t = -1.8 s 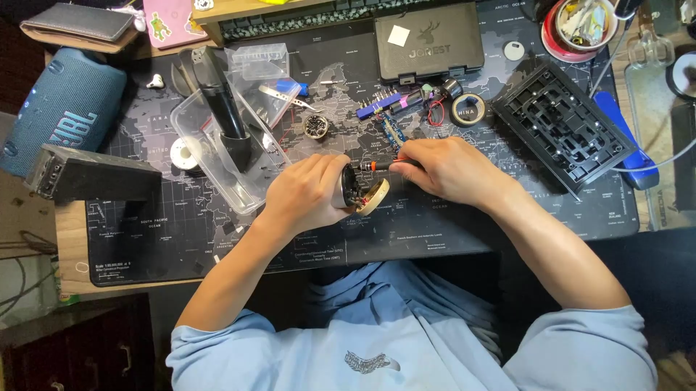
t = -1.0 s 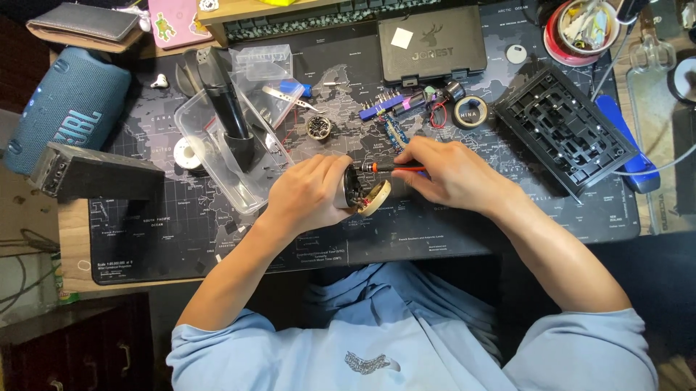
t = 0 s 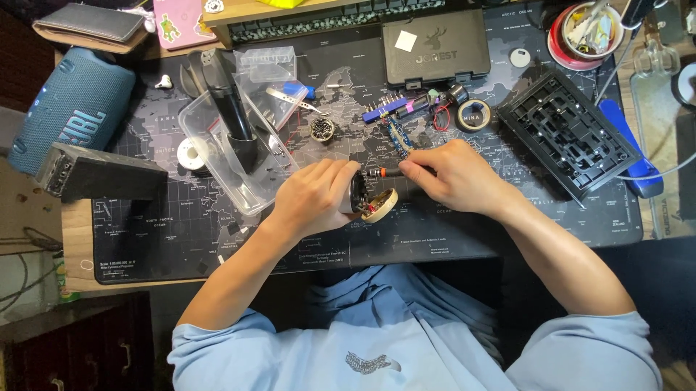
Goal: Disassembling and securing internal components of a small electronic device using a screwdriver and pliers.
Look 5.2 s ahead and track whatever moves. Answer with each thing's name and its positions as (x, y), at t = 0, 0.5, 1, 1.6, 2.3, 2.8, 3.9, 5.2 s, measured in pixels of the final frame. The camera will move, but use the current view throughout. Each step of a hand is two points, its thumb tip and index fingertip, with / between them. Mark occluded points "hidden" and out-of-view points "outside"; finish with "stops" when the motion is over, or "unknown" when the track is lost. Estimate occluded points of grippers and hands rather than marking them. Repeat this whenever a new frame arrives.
orange and black screwdriver: (398, 172) (430, 142) (447, 130) (453, 114) (457, 115) (432, 126) (416, 148) (449, 127)
left hand: (354, 177)/(360, 165) (364, 192)/(345, 160) (387, 220)/(356, 163) (258, 182)/(264, 190) (275, 139)/(282, 149) (341, 133)/(350, 129) (351, 146)/(360, 132) (364, 163)/(374, 138)
right hand: (402, 163)/(418, 181) (433, 134)/(446, 163) (443, 126)/(444, 126) (453, 124)/(457, 105) (457, 122)/(455, 107) (433, 138)/(433, 118) (419, 154)/(416, 145) (440, 138)/(485, 87)

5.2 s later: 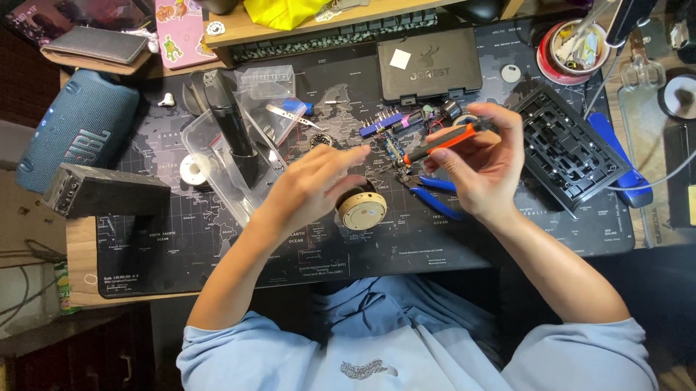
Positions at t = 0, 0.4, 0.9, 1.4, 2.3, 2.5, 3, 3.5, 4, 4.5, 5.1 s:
orange and black screwdriver: (440, 142) (455, 132) (459, 140) (443, 157) (467, 144) (464, 146) (461, 147) (484, 113) (479, 111) (482, 115) (436, 194)
small round speaker with gold cap: (360, 205) (360, 205) (384, 196) (394, 203) (385, 195) (385, 197) (383, 198) (386, 203) (385, 201) (383, 204) (381, 210)
left hand: (360, 177)/(369, 153) (365, 256)/(357, 180) (372, 209)/(381, 209) (376, 213)/(393, 221) (395, 220)/(367, 190) (388, 219)/(364, 186) (378, 225)/(367, 171) (381, 230)/(375, 193) (378, 224)/(371, 201) (374, 228)/(371, 207) (384, 231)/(379, 188)
right hand: (433, 152)/(473, 105) (448, 142)/(497, 92) (450, 153)/(504, 107) (431, 171)/(472, 131) (457, 159)/(512, 114) (451, 160)/(507, 115) (450, 160)/(504, 113) (487, 114)/(523, 70) (484, 109)/(512, 64) (477, 119)/(517, 66) (426, 203)/(470, 189)

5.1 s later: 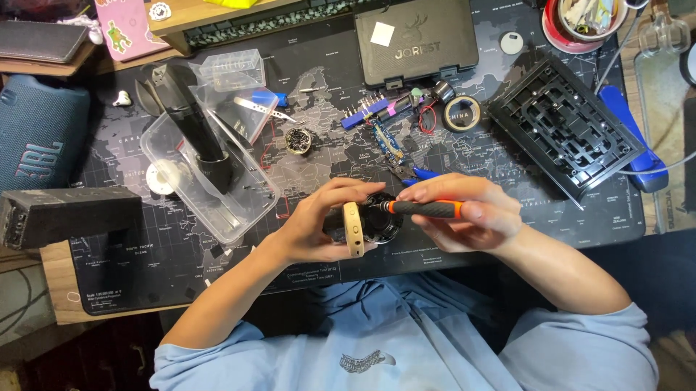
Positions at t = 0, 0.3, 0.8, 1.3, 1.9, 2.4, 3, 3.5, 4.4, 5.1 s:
orange and black screwdriver: (427, 209) (418, 212) (406, 190) (405, 153) (395, 149) stops
left hand: (373, 243)/(364, 199) (372, 253)/(363, 191) (360, 255)/(367, 179) (361, 251)/(375, 180) (366, 251)/(379, 180) (369, 252)/(379, 180) (368, 249)/(378, 179) (368, 249)/(378, 179) (369, 256)/(379, 181) (369, 254)/(378, 182)
right hand: (417, 215)/(466, 208) (410, 218)/(442, 220) (401, 201)/(422, 162) (405, 162)/(424, 103) (405, 146)/(400, 100) (404, 147)/(401, 98) (400, 148)/(405, 96) (403, 149)/(407, 95) (403, 155)/(404, 97) (402, 157)/(405, 96)

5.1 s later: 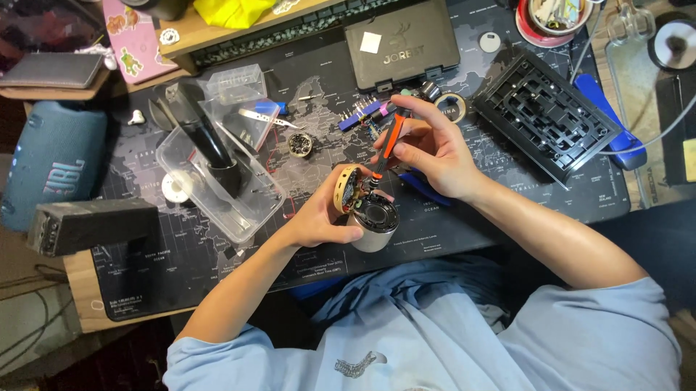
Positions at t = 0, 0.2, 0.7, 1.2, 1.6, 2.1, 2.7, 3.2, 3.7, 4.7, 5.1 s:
orange and black screwdriver: (388, 141) (388, 141) (388, 140) (389, 139) (388, 139) (393, 140) (378, 130) (385, 130) (387, 138) stops
small round speaker with gold cap: (368, 215) (367, 213) (368, 209) (370, 208) (370, 207) (374, 208) (374, 203) (375, 202) (376, 208) stops
left hand: (370, 240)/(374, 175) (367, 240)/(372, 172) (369, 232)/(373, 166) (368, 234)/(373, 168) (367, 234)/(371, 168) (370, 236)/(373, 170) (375, 234)/(370, 158) (376, 230)/(371, 162) stops
right hand: (394, 149)/(393, 95) (392, 149)/(391, 94) (392, 147)/(393, 92) (395, 145)/(395, 94) (395, 143)/(394, 90) (398, 145)/(398, 90) (385, 136)/(368, 82) (386, 141)/(382, 80) (393, 141)/(386, 84) (391, 146)/(389, 85) (390, 146)/(387, 85)

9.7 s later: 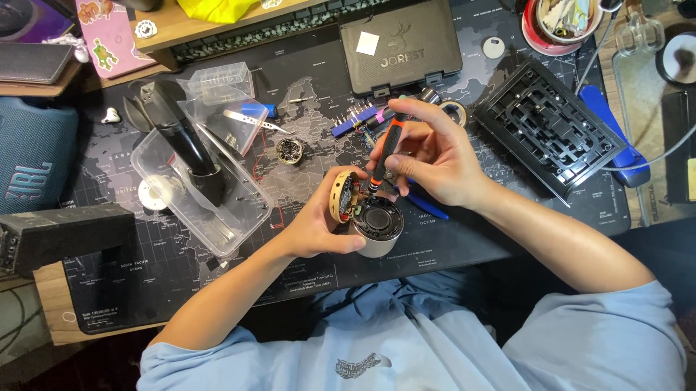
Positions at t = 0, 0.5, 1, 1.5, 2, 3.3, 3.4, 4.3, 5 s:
orange and black screwdriver: (387, 150) (386, 150) (386, 150) (386, 158) (386, 160) (393, 157) (390, 163) (390, 171) (398, 170)
small round speaker with gold cap: (371, 219) (371, 219) (371, 218) (371, 225) (370, 226) (371, 225) (373, 226) (375, 231) (379, 234)
left hand: (370, 248)/(369, 176) (370, 247)/(368, 177) (371, 251)/(369, 178) (369, 254)/(368, 181) (369, 255)/(368, 181) (372, 257)/(370, 185) (373, 260)/(370, 187) (374, 262)/(374, 190) (373, 263)/(376, 193)
right hand: (387, 162)/(390, 97) (389, 161)/(389, 95) (391, 163)/(389, 96) (386, 172)/(390, 105) (384, 173)/(387, 105) (387, 177)/(403, 113) (389, 170)/(395, 113) (386, 186)/(388, 122) (384, 205)/(401, 133)

